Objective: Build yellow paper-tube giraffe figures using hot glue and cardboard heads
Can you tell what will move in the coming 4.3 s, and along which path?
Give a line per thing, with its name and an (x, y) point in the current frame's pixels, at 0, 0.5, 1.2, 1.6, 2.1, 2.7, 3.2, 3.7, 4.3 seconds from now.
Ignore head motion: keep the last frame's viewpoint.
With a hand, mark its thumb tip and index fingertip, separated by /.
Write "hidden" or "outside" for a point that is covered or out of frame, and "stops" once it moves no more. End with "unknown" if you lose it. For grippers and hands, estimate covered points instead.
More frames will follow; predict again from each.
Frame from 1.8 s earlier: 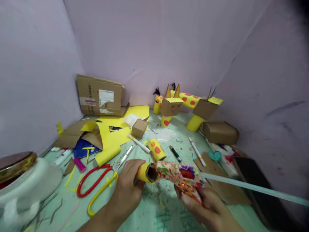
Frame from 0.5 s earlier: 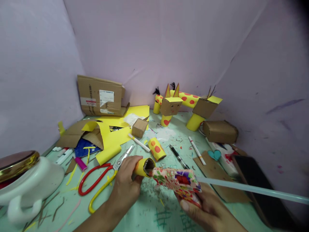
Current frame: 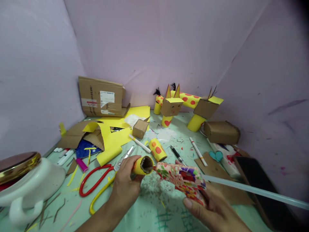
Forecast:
yellow paper-covered cardboard tube: (143, 166) (143, 166) (142, 166) (141, 165) (144, 168) (145, 168) (143, 167) (142, 165) (146, 172)
floral hot glue gun: (182, 178) (179, 181) (181, 179) (181, 178) (183, 176) (182, 176) (182, 176) (183, 178) (181, 141)
left hand: (141, 170)/(142, 158) (140, 168)/(141, 158) (138, 166)/(138, 157) (139, 166)/(138, 157) (140, 170)/(141, 159) (138, 172)/(141, 160) (139, 170)/(140, 158) (140, 170)/(139, 158) (149, 180)/(147, 167)

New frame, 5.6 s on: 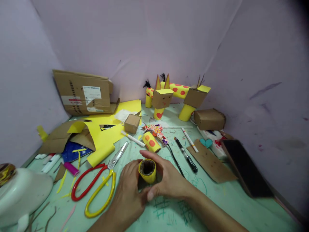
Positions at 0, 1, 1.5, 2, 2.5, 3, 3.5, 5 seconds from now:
yellow paper-covered cardboard tube: (147, 171) (153, 171) (145, 164) (145, 165) (143, 166) (141, 166) (145, 169) (144, 171)
cardboard giraffe head with striped ears: (132, 123) (132, 123) (132, 123) (132, 123) (132, 123) (132, 123) (132, 123) (123, 126)
left hand: (152, 184)/(151, 167) (145, 184)/(150, 164) (142, 174)/(136, 164) (143, 177)/(141, 160) (144, 176)/(138, 164) (142, 178)/(145, 159) (142, 179)/(148, 162) (145, 182)/(147, 165)
right hand: (145, 203)/(141, 152) (144, 198)/(137, 160) (140, 185)/(144, 156) (148, 177)/(144, 154) (143, 181)/(142, 160) (144, 178)/(144, 157) (141, 181)/(141, 163) (118, 126)/(126, 122)

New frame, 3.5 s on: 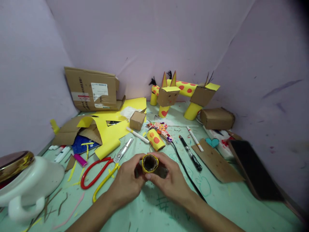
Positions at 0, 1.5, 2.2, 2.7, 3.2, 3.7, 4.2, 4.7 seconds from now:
cardboard giraffe head with striped ears: (138, 121) (130, 122) (172, 146) (180, 140) (180, 142) (165, 152) (158, 164) (158, 171)
left hand: (147, 174)/(152, 157) (149, 176)/(152, 161) (149, 172)/(152, 160) (149, 173)/(151, 158) (151, 173)/(152, 160) (153, 174)/(152, 158) stops
right hand: (145, 174)/(146, 158) (124, 122)/(131, 119) (177, 158)/(176, 132) (197, 139)/(183, 130) (191, 141)/(183, 135) (171, 151)/(162, 133) (166, 166)/(160, 141) (166, 170)/(157, 146)

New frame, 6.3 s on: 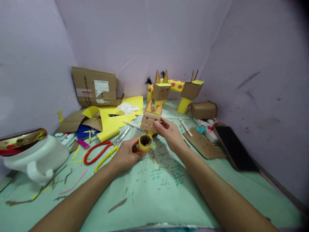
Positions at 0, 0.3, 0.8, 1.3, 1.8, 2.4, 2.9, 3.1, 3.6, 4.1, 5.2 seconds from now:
yellow paper-covered cardboard tube: (145, 144) (144, 144) (144, 143) (144, 143) (144, 143) (144, 145) (143, 146) (143, 146) (151, 148) (152, 150) (161, 146)
floral hot glue gun: (153, 118) (153, 118) (153, 118) (153, 118) (158, 107) (176, 113) (170, 117) (162, 117) (163, 122) stops
cardboard giraffe head with striped ears: (151, 122) (137, 128) stops
left hand: (146, 153)/(148, 144) (144, 153)/(147, 145) (145, 152)/(148, 144) (145, 153)/(147, 145) (144, 152)/(148, 144) (144, 153)/(149, 146) (148, 156)/(147, 144) (147, 157)/(147, 145) (152, 160)/(158, 150) (106, 167)/(111, 150) unknown
right hand: (154, 122)/(153, 118) (147, 116)/(147, 117) (185, 122)/(187, 123) (170, 120)/(173, 126) (158, 117)/(162, 117) (165, 131)/(163, 125) (163, 124)/(165, 126) (159, 121)/(165, 124) (146, 159)/(144, 143) (146, 161)/(146, 149) (152, 149)/(154, 147)

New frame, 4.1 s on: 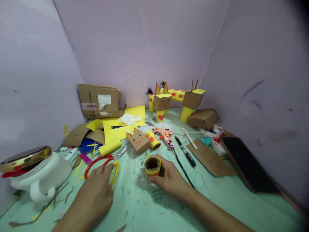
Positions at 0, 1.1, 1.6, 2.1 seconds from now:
yellow paper-covered cardboard tube: (153, 167) (162, 162) (162, 164) (161, 167)
red and yellow scissors: (108, 164) hidden hidden (132, 185)
right hand: (147, 179)/(147, 165) (153, 166)/(154, 163) (153, 168)/(154, 165) (154, 170)/(153, 168)

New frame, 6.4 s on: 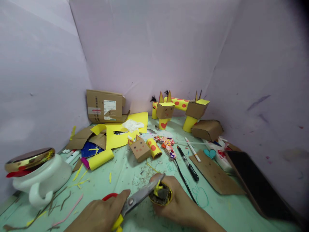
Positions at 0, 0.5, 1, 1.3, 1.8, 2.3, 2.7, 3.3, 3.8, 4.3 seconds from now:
yellow paper-covered cardboard tube: (161, 195) (164, 175) (158, 178) (146, 174) (146, 176) (148, 175) (148, 174) (148, 173) (148, 172) (147, 171)
floral hot glue gun: (166, 143) (166, 143) (166, 143) (166, 143) (166, 143) (164, 139) (168, 133) (182, 157) (183, 171) (180, 172)
right hand: (159, 207)/(154, 200) (157, 188)/(156, 173) (150, 197)/(149, 175) (154, 184)/(154, 160) (177, 145)/(178, 152) (165, 142)/(168, 144) (164, 146)/(165, 147) (181, 171)/(180, 175) (188, 187)/(177, 172) (183, 186)/(175, 176)

